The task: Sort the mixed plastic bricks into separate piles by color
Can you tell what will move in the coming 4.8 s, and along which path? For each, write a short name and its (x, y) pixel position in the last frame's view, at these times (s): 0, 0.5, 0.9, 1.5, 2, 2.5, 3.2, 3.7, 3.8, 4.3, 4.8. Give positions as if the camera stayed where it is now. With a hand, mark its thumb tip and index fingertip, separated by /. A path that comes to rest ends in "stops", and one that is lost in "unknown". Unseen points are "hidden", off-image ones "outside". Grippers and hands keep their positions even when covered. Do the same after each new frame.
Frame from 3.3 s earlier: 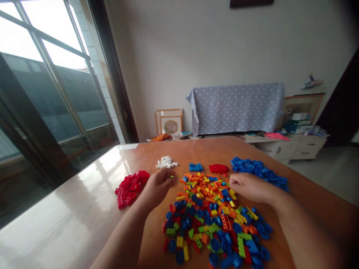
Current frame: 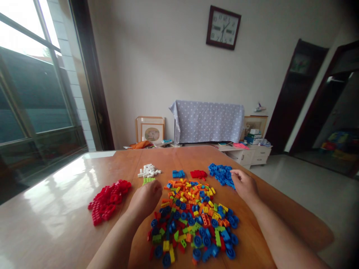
small red brick: hidden hidden hidden hidden hidden hidden hidden hidden (187, 187) (196, 177) hidden
left hand: (160, 190)/(160, 193) (160, 191)/(159, 195) (160, 191)/(159, 194) (160, 192)/(158, 196) (155, 195)/(159, 195) (152, 189)/(154, 190) (155, 194)/(159, 194) (160, 198)/(165, 196) (160, 198)/(165, 197) (156, 198)/(162, 196) (146, 183)/(149, 185)
right hand: (232, 175)/(230, 173) (203, 198)/(201, 193) (237, 173)/(236, 170) (242, 178)/(239, 176) (203, 187)/(198, 184) (166, 186)/(165, 189) (176, 179)/(171, 181) (187, 187)/(182, 191) (191, 188)/(186, 191) (200, 179)/(195, 180) (196, 188)/(198, 192)

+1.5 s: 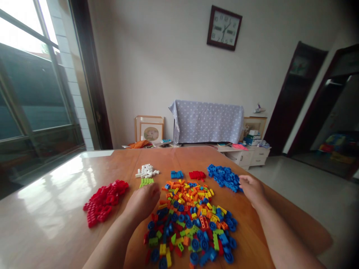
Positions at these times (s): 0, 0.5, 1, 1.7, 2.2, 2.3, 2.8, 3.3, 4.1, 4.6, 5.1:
small red brick: hidden hidden hidden hidden hidden (185, 189) (194, 179) hidden hidden hidden hidden
left hand: (158, 193)/(156, 198) (152, 196)/(156, 196) (150, 191)/(152, 192) (153, 196)/(156, 196) (157, 200)/(162, 197) (157, 200)/(162, 198) (153, 200)/(159, 198) (143, 184)/(146, 186) (148, 185)/(150, 188) (149, 187)/(151, 190) (152, 189)/(154, 191)
right hand: (241, 180)/(238, 178) (202, 189)/(196, 186) (164, 188)/(163, 190) (174, 180)/(169, 182) (185, 189)/(180, 192) (189, 190)/(184, 193) (198, 180)/(194, 181) (195, 190)/(196, 194) (213, 183)/(213, 186) (207, 182)/(204, 183) (205, 182)/(203, 185)

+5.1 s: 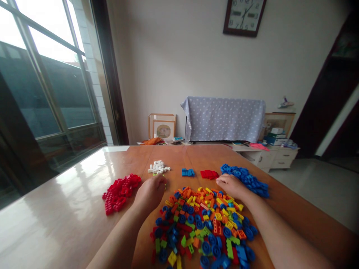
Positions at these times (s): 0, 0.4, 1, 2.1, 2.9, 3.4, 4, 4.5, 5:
left hand: (162, 185)/(164, 186) (161, 185)/(164, 186) (186, 202)/(192, 193) (185, 205)/(192, 194) (186, 199)/(190, 196) (195, 200)/(193, 196) (197, 203)/(196, 199) (200, 198)/(193, 197) (199, 195)/(194, 195)
right hand: (218, 182)/(216, 185) (221, 180)/(218, 182) (201, 201)/(195, 191) (204, 200)/(197, 196) (201, 200)/(196, 197) (200, 198)/(197, 198) (198, 202)/(196, 203) (197, 207)/(197, 201) (199, 201)/(196, 199)

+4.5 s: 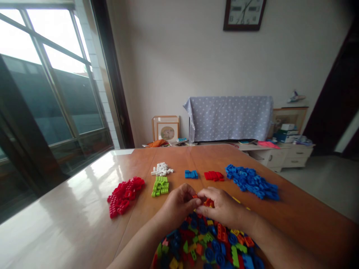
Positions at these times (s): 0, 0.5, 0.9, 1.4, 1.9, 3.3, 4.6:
orange brick: (196, 197) (199, 198) (199, 197) (202, 196) (231, 182) (221, 186) (194, 184)
left hand: (202, 202)/(195, 200) (200, 199)/(195, 198) (201, 203)/(196, 197) (199, 197)/(194, 194) (181, 180)/(177, 184) (168, 174)/(165, 177) (173, 192)/(173, 194)
right hand: (199, 210)/(199, 205) (201, 204)/(198, 202) (204, 202)/(199, 200) (207, 201)/(208, 202) (233, 185)/(236, 188) (223, 189)/(226, 191) (198, 187)/(200, 187)

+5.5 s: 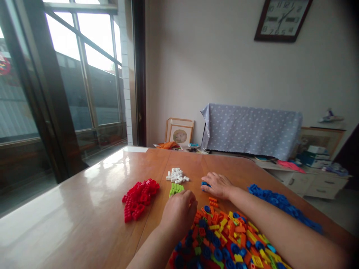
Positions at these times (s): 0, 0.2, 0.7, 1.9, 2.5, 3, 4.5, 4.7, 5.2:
small group of light blue bricks: (205, 184) (205, 184) (204, 184) (199, 173) (202, 175) stops
orange brick: (213, 200) (213, 200) (213, 200) (213, 200) (213, 200) (213, 200) (208, 197) (202, 192) (201, 191)
left hand: (195, 202)/(195, 206) (195, 203)/(195, 207) (195, 203)/(194, 206) (194, 204)/(194, 206) (193, 204)/(192, 207) (193, 203)/(192, 207) (189, 200)/(189, 204) (185, 196)/(183, 200) (176, 187)/(176, 188)
right hand: (203, 188)/(202, 181) (202, 189)/(203, 182) (201, 189)/(204, 185) (196, 175)/(198, 173) (202, 169)/(203, 172) (207, 178)/(212, 182) (214, 200)/(214, 198) (204, 196)/(210, 197) (199, 191)/(201, 190)

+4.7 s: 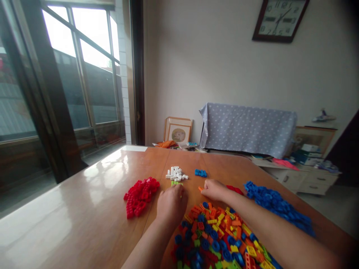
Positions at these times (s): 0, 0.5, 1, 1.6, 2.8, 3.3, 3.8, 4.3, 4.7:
left hand: (185, 193)/(183, 196) (176, 184)/(176, 186) (176, 184)/(176, 186) (190, 198)/(191, 197) (205, 215)/(211, 213) (184, 188)/(185, 184) (216, 222)/(219, 217) (221, 222)/(222, 220) (212, 211)/(214, 208)
right hand: (203, 193)/(208, 194) (198, 188)/(200, 187) (201, 182)/(205, 186) (243, 207)/(239, 209) (242, 210)/(235, 210) (241, 216)/(238, 219) (241, 222)/(236, 222) (241, 220)/(237, 220) (242, 216)/(237, 214)

